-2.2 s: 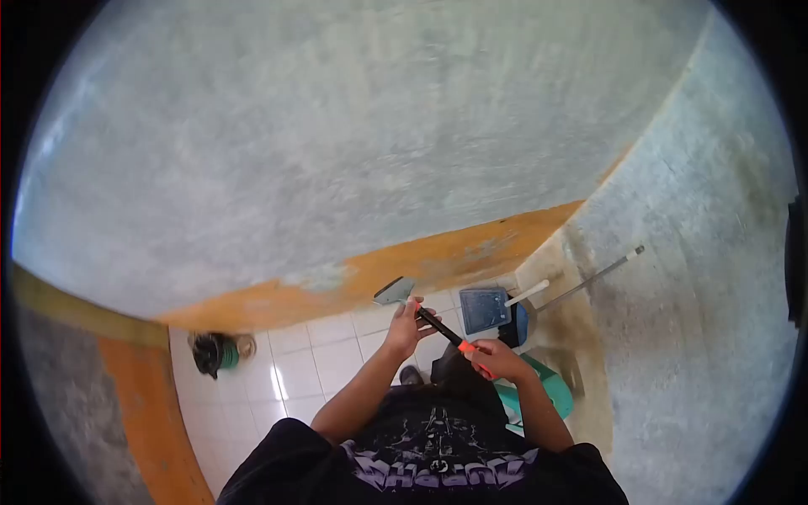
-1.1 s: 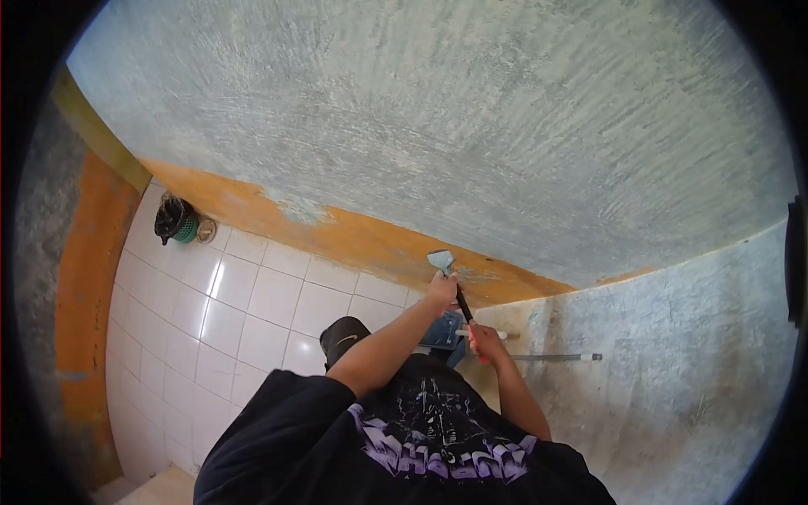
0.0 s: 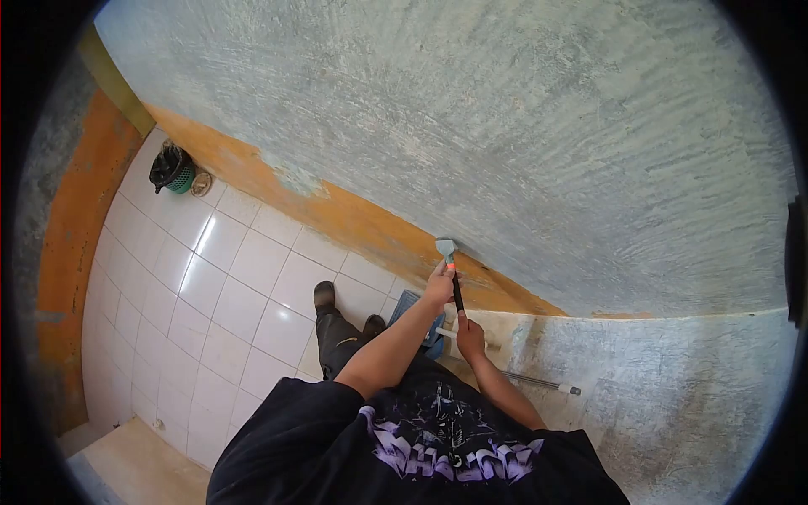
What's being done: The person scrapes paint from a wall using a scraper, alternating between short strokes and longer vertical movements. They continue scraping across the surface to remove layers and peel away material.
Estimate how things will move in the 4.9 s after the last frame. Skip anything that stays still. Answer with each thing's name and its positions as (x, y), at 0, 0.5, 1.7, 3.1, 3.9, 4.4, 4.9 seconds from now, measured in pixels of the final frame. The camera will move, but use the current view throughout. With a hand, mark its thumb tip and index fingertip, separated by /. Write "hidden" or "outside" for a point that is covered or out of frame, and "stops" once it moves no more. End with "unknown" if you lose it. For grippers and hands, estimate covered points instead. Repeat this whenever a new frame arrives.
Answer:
paint scraper with black and orange handle: (456, 288) (453, 286) (439, 277) (365, 221) (430, 283) (439, 289) (441, 287)
left hand: (452, 268)/(452, 259) (448, 265)/(448, 254) (433, 254)/(436, 245) (355, 199)/(359, 199) (415, 250)/(425, 256) (434, 249)/(442, 269) (436, 246)/(443, 266)
right hand: (461, 312)/(460, 332) (458, 311)/(455, 327) (443, 303)/(443, 319) (380, 244)/(389, 266) (442, 316)/(450, 312) (436, 317)/(436, 325) (439, 308)/(439, 320)

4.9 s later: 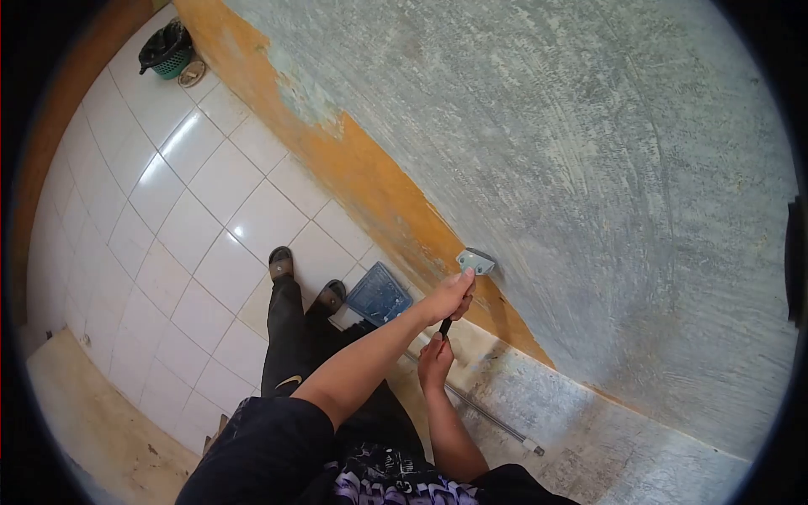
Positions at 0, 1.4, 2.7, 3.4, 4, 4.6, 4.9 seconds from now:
paint scraper with black and orange handle: (452, 313) (444, 300) (439, 290) (451, 296) (436, 288) (440, 287) (432, 280)
left hand: (471, 266)/(467, 292) (455, 250)/(460, 272) (446, 238)/(454, 262) (452, 248)/(460, 271) (442, 236)/(449, 260) (440, 234)/(450, 261) (436, 226)/(445, 254)
right hand: (437, 333)/(430, 345) (434, 320)/(431, 329) (431, 313)/(430, 324) (444, 321)/(443, 332) (429, 309)/(427, 318) (432, 312)/(430, 323) (425, 304)/(424, 319)

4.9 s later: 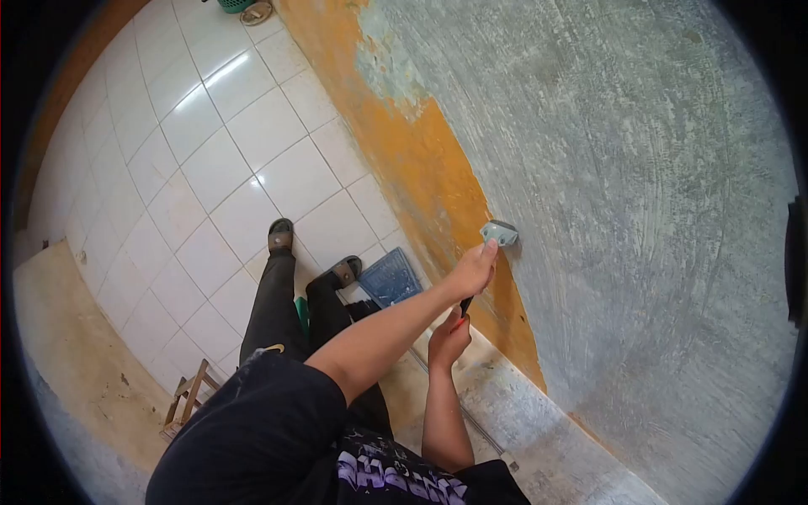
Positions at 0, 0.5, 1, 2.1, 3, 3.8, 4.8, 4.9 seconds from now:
paint scraper with black and orange handle: (472, 287) (476, 293) (473, 291) (471, 293) (436, 293) (398, 331) (652, 155) (654, 148)
left hand: (493, 237)/(492, 266) (494, 243)/(494, 271) (493, 240)/(492, 267) (495, 244)/(494, 271) (453, 239)/(451, 268) (453, 244)/(446, 281) (764, 159)/(737, 187) (771, 159)/(744, 184)
right hand: (459, 307)/(451, 320) (461, 314)/(455, 329) (459, 308)/(453, 322) (454, 311)/(447, 326) (423, 317)/(421, 332) (379, 379)/(353, 367) (562, 198)/(475, 167) (549, 184)/(464, 147)

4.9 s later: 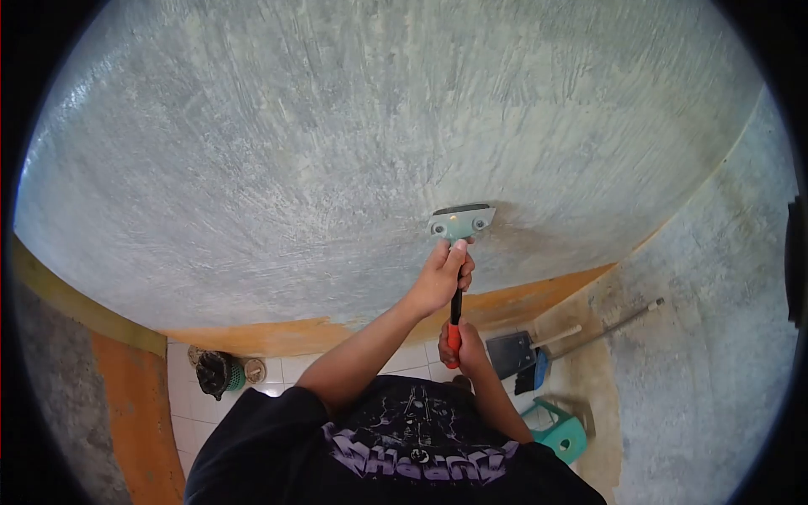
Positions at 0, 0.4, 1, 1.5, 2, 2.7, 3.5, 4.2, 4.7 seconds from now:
paint scraper with black and orange handle: (457, 292) (449, 297) (444, 304) (444, 293) (413, 299) (412, 331) (375, 326) (361, 332) (364, 332)
left hand: (463, 243)/(472, 247) (458, 245)/(468, 251) (450, 247)/(464, 256) (448, 237)/(464, 247) (401, 246)/(421, 253) (374, 300)/(391, 298) (354, 296)/(367, 298) (352, 298)/(360, 306) (352, 300)/(362, 305)
right hand: (462, 318)/(445, 338) (456, 320)/(437, 339) (451, 327)/(433, 347) (449, 322)/(428, 341) (429, 328)/(416, 352) (442, 354)/(432, 355) (397, 348)/(397, 368) (376, 351)/(369, 378) (382, 353)/(375, 378)

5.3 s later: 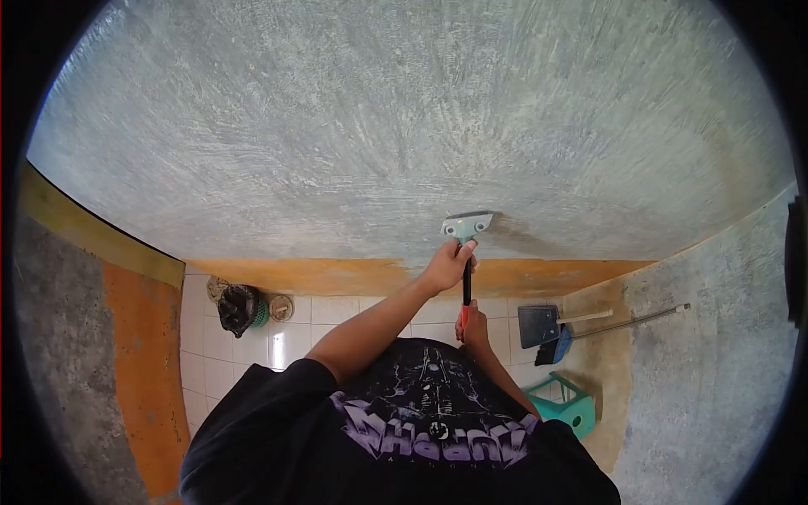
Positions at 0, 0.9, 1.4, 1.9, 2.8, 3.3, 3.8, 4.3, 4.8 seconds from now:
paint scraper with black and orange handle: (467, 278) (468, 271) (467, 274) (468, 273) (453, 270) (465, 261) (468, 268) (461, 269) (458, 269)
left hand: (473, 243)/(474, 249) (472, 237)/(476, 242) (473, 240)/(475, 244) (472, 242)/(475, 247) (458, 233)/(463, 239) (455, 218)/(466, 223) (447, 214)/(463, 220) (446, 219)/(461, 224) (443, 218)/(457, 227)
right hand: (476, 300)/(461, 326) (477, 293)/(464, 318) (475, 297)/(463, 321) (476, 300)/(464, 324) (460, 303)/(447, 323) (475, 293)/(475, 306) (491, 295)/(477, 312) (478, 294)/(467, 311) (476, 295)/(466, 313)

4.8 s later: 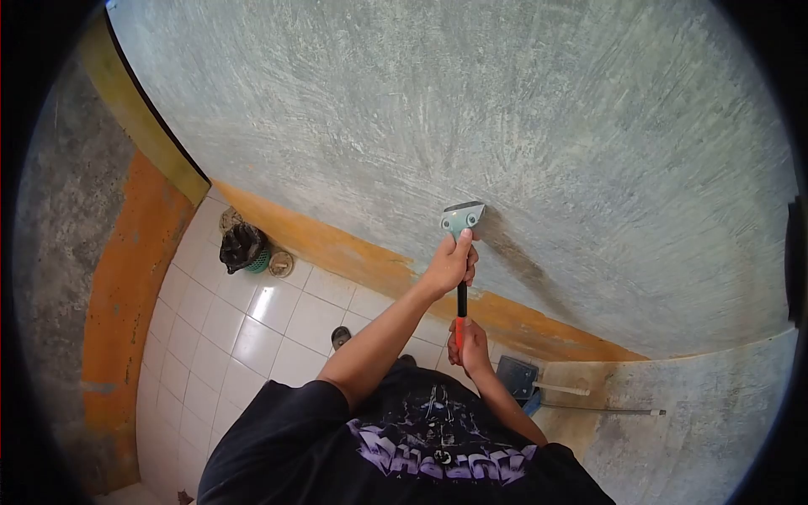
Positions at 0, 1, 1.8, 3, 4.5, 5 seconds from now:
paint scraper with black and orange handle: (462, 284) (463, 283) (458, 267) (433, 258) (526, 379) (547, 376)
left hand: (467, 229)/(477, 244) (465, 225)/(476, 240) (460, 211)/(472, 226) (419, 193)/(437, 213) (520, 344)/(527, 352) (543, 344)/(546, 351)
right hand: (469, 316)/(453, 330) (467, 315)/(454, 329) (463, 306)/(453, 321) (446, 293)/(437, 311) (535, 408)/(531, 414) (555, 398)/(545, 407)

